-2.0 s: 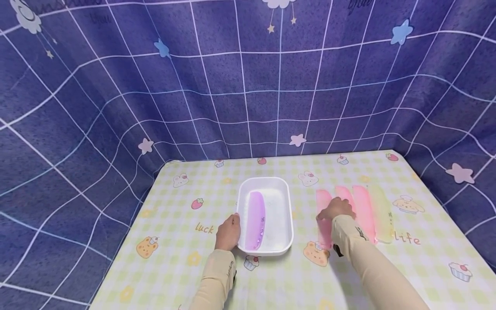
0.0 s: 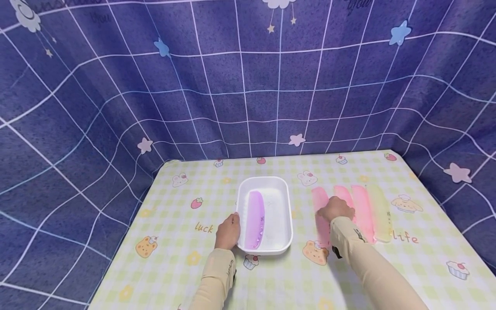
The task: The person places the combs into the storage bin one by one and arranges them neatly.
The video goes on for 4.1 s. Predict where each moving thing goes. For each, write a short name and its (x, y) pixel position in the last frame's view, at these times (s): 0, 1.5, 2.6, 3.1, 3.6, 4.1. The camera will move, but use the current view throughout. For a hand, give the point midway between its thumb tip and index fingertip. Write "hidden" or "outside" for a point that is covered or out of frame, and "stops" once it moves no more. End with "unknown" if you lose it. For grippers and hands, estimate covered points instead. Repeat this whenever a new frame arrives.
pink plastic comb: (322, 217) (321, 210) (310, 199) (300, 197) (289, 201) (282, 207)
right hand: (319, 212) (319, 202) (306, 189) (296, 187) (286, 191) (278, 198)

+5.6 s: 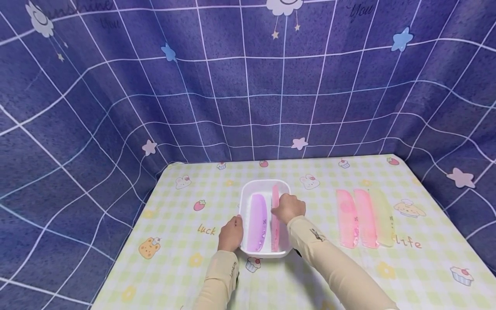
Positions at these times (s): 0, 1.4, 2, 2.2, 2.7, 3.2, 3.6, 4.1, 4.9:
right hand: (270, 211) (274, 211) (273, 203) (274, 202) (275, 197) (282, 194) (290, 193) (299, 192) (310, 193)

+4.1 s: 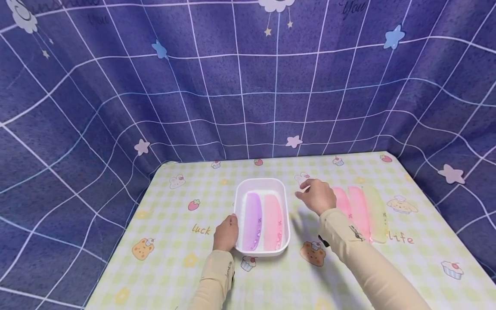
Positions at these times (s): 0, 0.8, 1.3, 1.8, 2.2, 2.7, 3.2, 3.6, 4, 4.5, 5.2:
right hand: (293, 191) (304, 191) (310, 192) (318, 193) (327, 193) (335, 196) (340, 201) (341, 205) (342, 208) (339, 215) (336, 216)

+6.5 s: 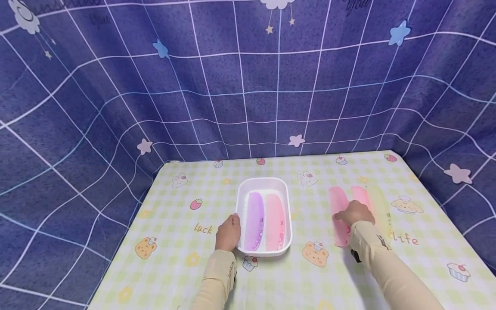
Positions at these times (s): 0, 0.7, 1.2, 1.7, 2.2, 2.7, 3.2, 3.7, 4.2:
pink plastic comb: (340, 217) (340, 217) (339, 216) (338, 216) (336, 213) (333, 208) (328, 203) (322, 199) (314, 197)
right hand: (337, 215) (337, 213) (338, 209) (335, 209) (334, 208) (330, 204) (324, 196) (318, 192) (310, 191)

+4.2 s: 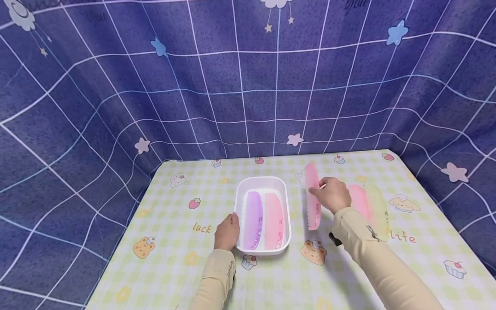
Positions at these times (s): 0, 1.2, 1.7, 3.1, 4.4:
pink plastic comb: (313, 196) (291, 196) (285, 199) (265, 208) (249, 216)
right hand: (309, 190) (287, 189) (281, 191) (261, 200) (247, 211)

